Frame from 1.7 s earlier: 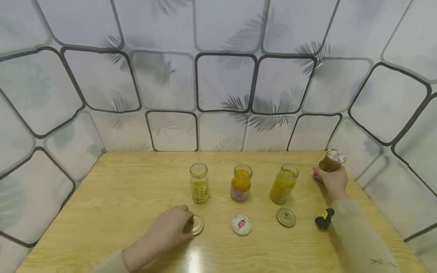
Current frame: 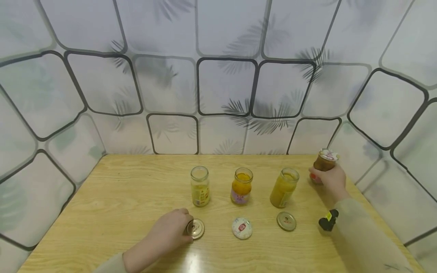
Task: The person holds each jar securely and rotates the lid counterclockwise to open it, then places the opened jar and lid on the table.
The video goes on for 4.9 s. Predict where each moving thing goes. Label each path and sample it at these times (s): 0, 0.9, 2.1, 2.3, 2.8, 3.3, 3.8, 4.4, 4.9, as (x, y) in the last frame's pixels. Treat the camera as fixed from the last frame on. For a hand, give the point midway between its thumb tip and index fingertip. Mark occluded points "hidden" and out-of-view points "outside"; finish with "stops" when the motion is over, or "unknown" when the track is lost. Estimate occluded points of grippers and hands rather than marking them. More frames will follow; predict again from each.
glass jar of brown fruit: (322, 166) (318, 145) (273, 156) (265, 160) (247, 175) (239, 182) (235, 187) (230, 191) (229, 191)
white lid with colorful fruit print: (328, 155) (325, 130) (276, 137) (268, 140) (248, 155) (239, 163) (237, 166) (234, 169) (234, 171)
left hand: (191, 235) (192, 235) (191, 234) (191, 234) (193, 225) (201, 179) (225, 164) (241, 165) (243, 173)
right hand: (317, 165) (306, 146) (262, 159) (254, 163) (237, 178) (230, 187) (225, 189) (216, 193) (216, 191)

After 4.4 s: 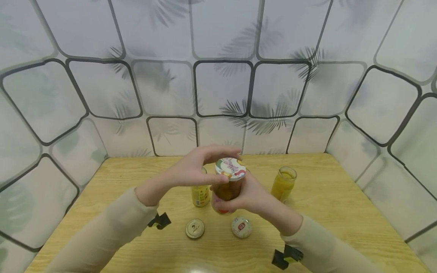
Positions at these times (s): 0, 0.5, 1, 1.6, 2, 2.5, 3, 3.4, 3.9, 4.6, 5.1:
glass jar of brown fruit: (227, 190) (226, 190) (225, 193) (225, 194) (223, 194) (223, 192) (224, 191) (223, 192) (222, 191) (220, 191) (215, 187)
white lid with colorful fruit print: (230, 168) (229, 170) (227, 173) (227, 175) (225, 173) (226, 168) (227, 169) (226, 171) (224, 170) (221, 170) (215, 165)
left hand: (237, 164) (238, 172) (237, 175) (235, 176) (239, 177) (241, 169) (237, 166) (232, 171) (230, 171) (226, 170) (220, 165)
right hand: (214, 192) (214, 191) (214, 190) (213, 194) (212, 190) (212, 184) (213, 187) (214, 189) (212, 190) (210, 190) (206, 189)

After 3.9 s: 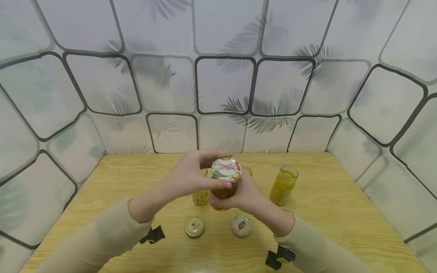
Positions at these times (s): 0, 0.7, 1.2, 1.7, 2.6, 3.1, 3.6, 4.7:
glass jar of brown fruit: (223, 190) (221, 190) (216, 186) (213, 182) (197, 181) (188, 180) (169, 182) (161, 197)
white lid with colorful fruit print: (226, 169) (223, 169) (216, 164) (207, 158) (172, 175) (162, 189) (150, 204) (152, 232)
left hand: (231, 170) (228, 169) (222, 164) (212, 157) (176, 173) (166, 187) (157, 202) (155, 235)
right hand: (213, 189) (210, 189) (207, 187) (202, 188) (187, 192) (178, 191) (159, 192) (157, 206)

